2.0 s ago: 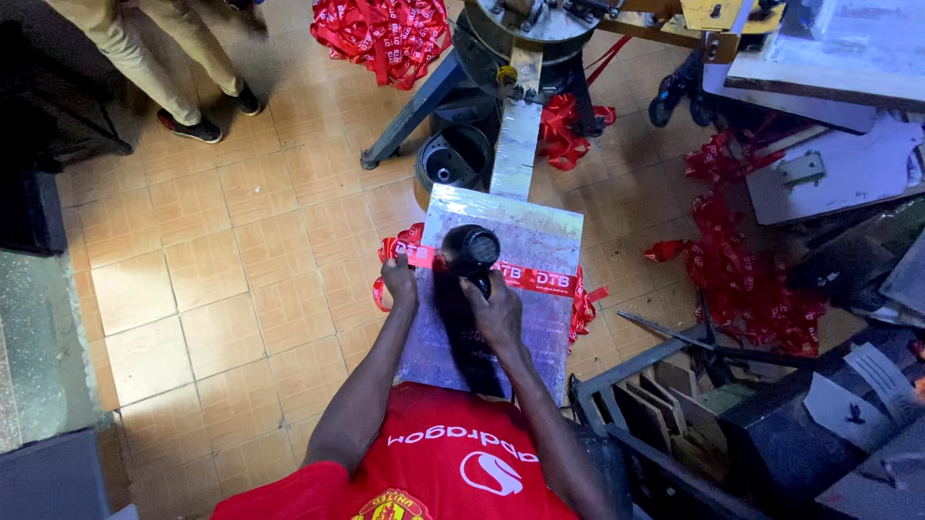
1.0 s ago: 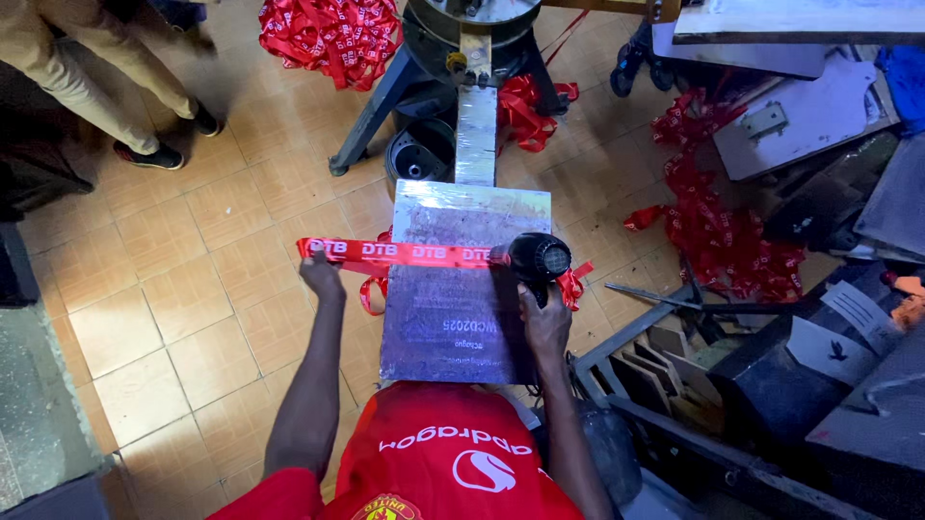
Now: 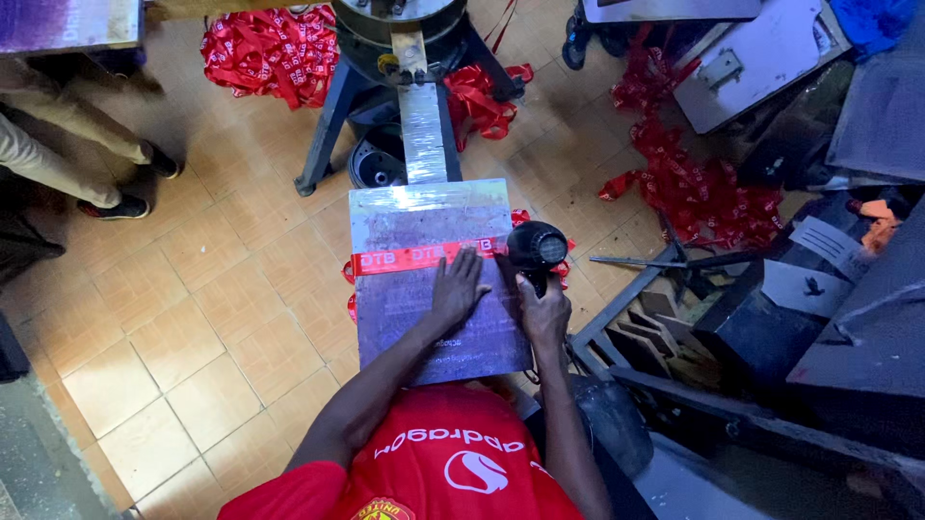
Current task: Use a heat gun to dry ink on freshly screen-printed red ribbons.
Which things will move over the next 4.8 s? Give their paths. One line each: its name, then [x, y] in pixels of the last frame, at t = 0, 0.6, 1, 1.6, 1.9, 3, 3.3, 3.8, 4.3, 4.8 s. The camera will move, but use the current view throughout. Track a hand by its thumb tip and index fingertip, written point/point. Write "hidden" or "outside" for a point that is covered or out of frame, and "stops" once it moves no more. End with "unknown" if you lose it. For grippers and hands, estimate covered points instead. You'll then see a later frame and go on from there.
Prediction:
black heat gun (hair dryer): [536, 247] [486, 246] [409, 255] [399, 251] [444, 246] [509, 240] [451, 244] [385, 259] [455, 249] [527, 247]
red ribbon with white DTB print: [434, 256] [427, 254] [447, 255] [446, 251] [414, 256] [424, 255] [417, 257] [431, 256] [417, 256] [426, 255]
left hand: [492, 286]/[482, 258] [434, 285]/[416, 261] [377, 284]/[359, 261] [362, 254]/[355, 262] [355, 258]/[345, 261] [457, 283]/[446, 257] [409, 283]/[393, 259] [364, 274]/[347, 257] [405, 274]/[388, 254] [475, 275]/[467, 250]
right hand: [524, 274]/[540, 273] [477, 274]/[495, 272] [407, 285]/[423, 281] [399, 280]/[417, 277] [439, 278]/[453, 275] [496, 269]/[517, 265] [447, 274]/[463, 268] [391, 290]/[407, 281] [453, 279]/[470, 278] [515, 271]/[532, 273]

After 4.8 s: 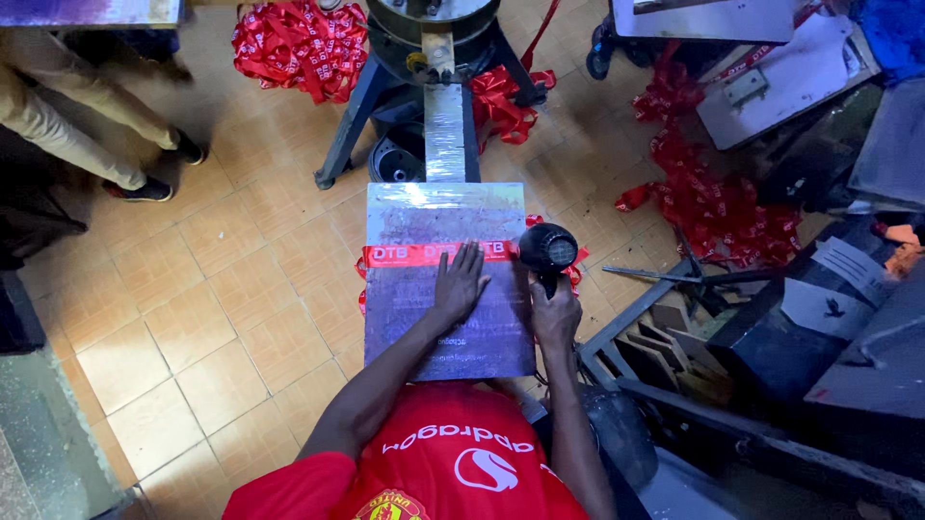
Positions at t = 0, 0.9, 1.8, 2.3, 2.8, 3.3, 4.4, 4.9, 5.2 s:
black heat gun (hair dryer): [546, 250] [494, 245] [428, 249] [408, 248] [394, 247] [421, 250] [499, 251] [484, 249] [467, 249]
red ribbon with white DTB print: [445, 253] [441, 253] [471, 254] [458, 254] [450, 256] [466, 252] [421, 256] [422, 255] [432, 252]
left hand: [491, 276]/[484, 250] [442, 276]/[430, 254] [375, 254]/[369, 252] [367, 256]/[366, 262] [364, 259]/[364, 267] [363, 261]/[362, 267] [259, 267]/[250, 274] [317, 268]/[298, 267] [440, 279]/[423, 255]
right hand: [533, 273]/[549, 277] [489, 272]/[502, 275] [426, 274]/[441, 276] [407, 275]/[426, 279] [396, 275]/[415, 272] [420, 279]/[438, 277] [488, 280]/[501, 283] [474, 279]/[487, 285] [461, 277]/[476, 283]

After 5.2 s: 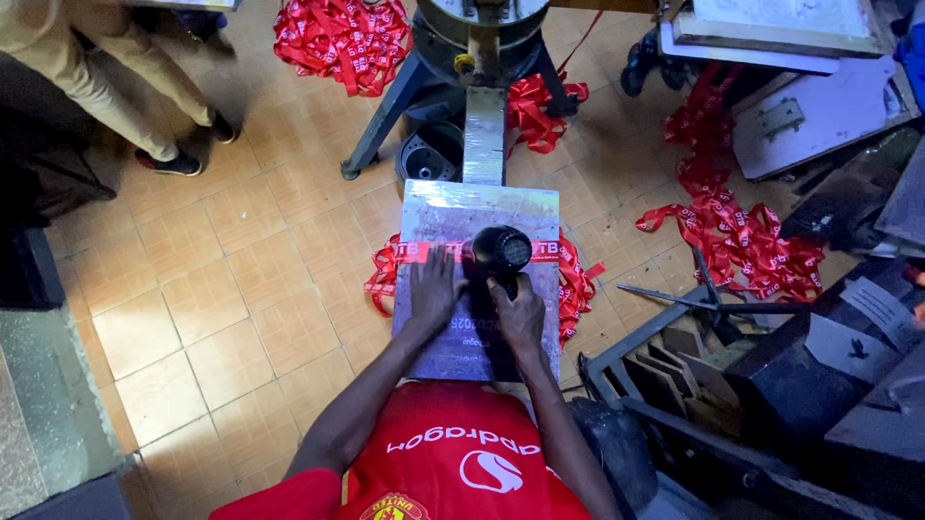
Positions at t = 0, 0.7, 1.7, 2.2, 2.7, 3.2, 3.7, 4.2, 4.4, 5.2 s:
black heat gun (hair dryer): [502, 251] [584, 256] [432, 246] [480, 248] [558, 251] [512, 248] [436, 245] [457, 239] [499, 241] [530, 244]
red ribbon with white DTB print: [462, 251] [474, 252] [477, 252] [449, 250] [467, 252] [461, 250] [480, 251] [497, 250] [459, 250] [469, 251]
left hand: [468, 278]/[453, 253] [519, 294]/[507, 260] [408, 266]/[399, 246] [405, 272]/[394, 255] [395, 257]/[386, 269] [396, 250]/[395, 254] [379, 245]/[375, 252] [390, 252]/[378, 254] [394, 253]/[382, 252] [388, 250]/[386, 251]
right hand: [493, 279]/[506, 286] [568, 280]/[579, 285] [431, 275]/[449, 275] [475, 277]/[491, 279] [544, 275]/[561, 278] [500, 277]/[514, 280] [434, 273]/[449, 274] [449, 269]/[467, 268] [486, 270]/[500, 270] [518, 270]/[530, 273]

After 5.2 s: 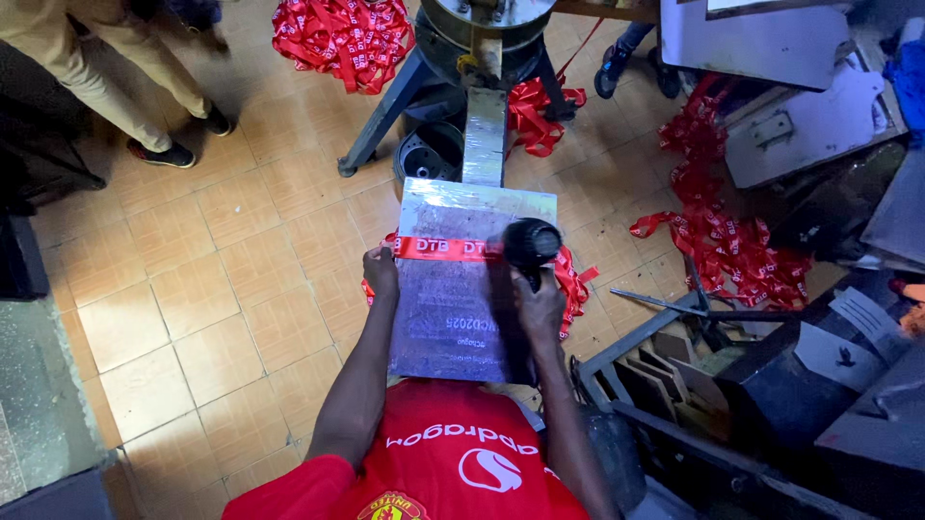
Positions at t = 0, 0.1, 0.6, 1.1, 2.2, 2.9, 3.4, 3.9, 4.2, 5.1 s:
black heat gun (hair dryer): [530, 244] [506, 240] [429, 235] [441, 235] [509, 244] [551, 249] [444, 235] [434, 232] [467, 239] [575, 258]
red ribbon with white DTB print: [467, 250] [465, 249] [474, 252] [480, 251] [460, 248] [461, 249] [480, 250] [475, 251] [439, 247] [464, 250]
left hand: [386, 246]/[383, 247] [387, 243]/[389, 247] [398, 242]/[378, 241] [390, 244]/[371, 239] [381, 248]/[358, 242] stops
right hand: [517, 270]/[530, 272] [497, 269]/[509, 271] [426, 265]/[444, 264] [437, 264]/[455, 266] [498, 273]/[512, 277] [535, 273]/[551, 276] [437, 267]/[451, 268] [432, 263]/[450, 265] [460, 269]/[475, 271] [559, 283]/[574, 289]

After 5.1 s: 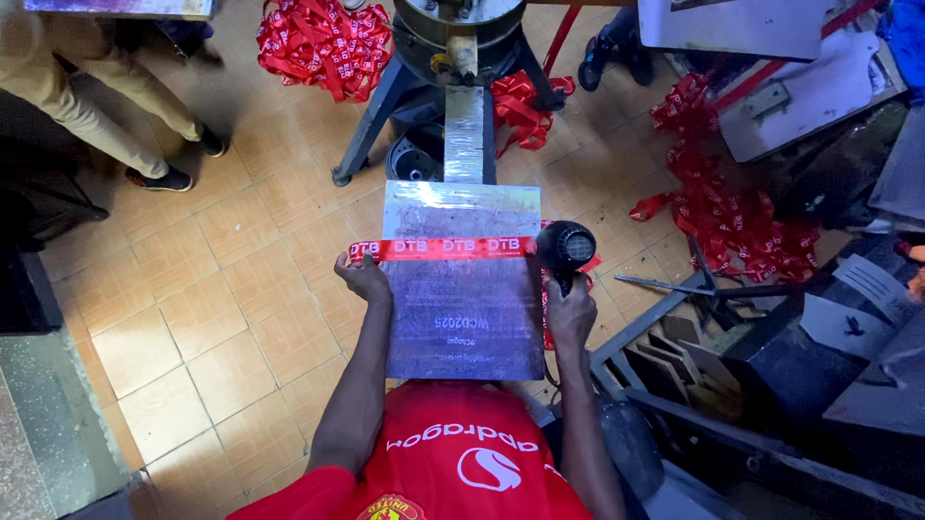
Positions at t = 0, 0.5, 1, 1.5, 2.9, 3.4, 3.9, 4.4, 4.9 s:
black heat gun (hair dryer): [564, 247] [458, 244] [437, 241] [533, 240] [437, 247] [528, 243] [497, 244] [447, 244] [557, 245]
red ribbon with white DTB print: [457, 248] [430, 249] [477, 247] [454, 249] [477, 250] [451, 250] [452, 251] [482, 248] [454, 248]
left hand: [368, 253]/[346, 254] [367, 252]/[346, 253] [366, 255]/[345, 255] [368, 254]/[344, 254] [367, 255]/[343, 256] [372, 256]/[348, 254] [375, 257]/[363, 259] [397, 265]/[379, 247] [490, 283]/[473, 256]
right hand: [550, 273]/[566, 278] [454, 274]/[470, 273] [435, 271]/[453, 269] [520, 269]/[534, 274] [439, 280]/[454, 272] [515, 270]/[530, 275] [490, 271]/[505, 275] [445, 273]/[460, 269] [540, 269]/[556, 270]

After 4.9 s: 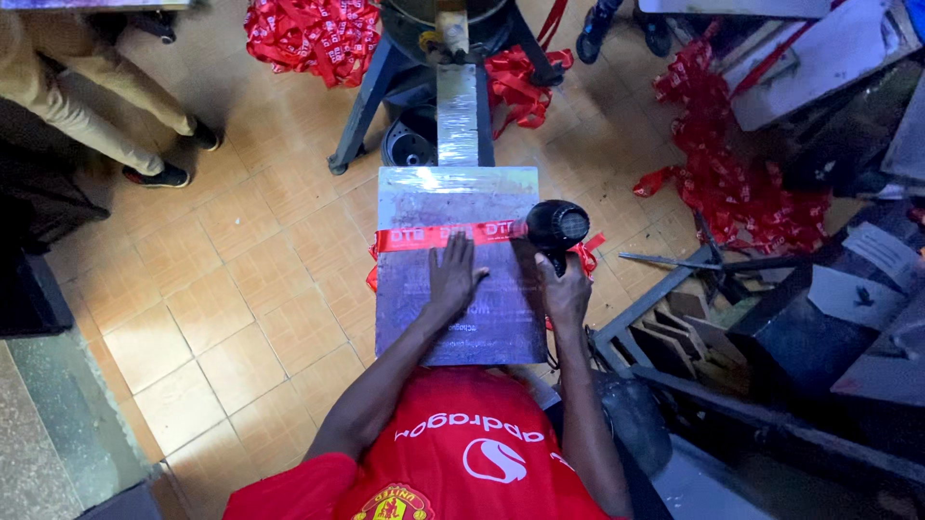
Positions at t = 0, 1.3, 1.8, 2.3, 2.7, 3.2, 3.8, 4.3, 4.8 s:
black heat gun (hair dryer): [556, 227] [449, 228] [520, 226] [569, 240] [622, 260] [644, 282] [603, 244] [547, 230] [527, 214]
red ribbon with white DTB print: [452, 234] [424, 238] [453, 234] [444, 235] [452, 233] [441, 235] [454, 262] [485, 268] [491, 265]
left hand: [490, 268]/[472, 241] [413, 261]/[391, 236] [416, 258]/[395, 237] [490, 251]/[483, 226] [541, 232]/[546, 217] [553, 239]/[559, 216] [514, 275]/[507, 256] [482, 264]/[475, 272] [498, 271]/[496, 270]
right hand: [539, 252]/[557, 253] [443, 259]/[466, 260] [510, 255]/[522, 259] [551, 269]/[568, 271] [604, 284]/[611, 287] [620, 300]/[624, 305] [584, 271]/[591, 273] [534, 259]/[537, 260] [519, 262]/[527, 232]

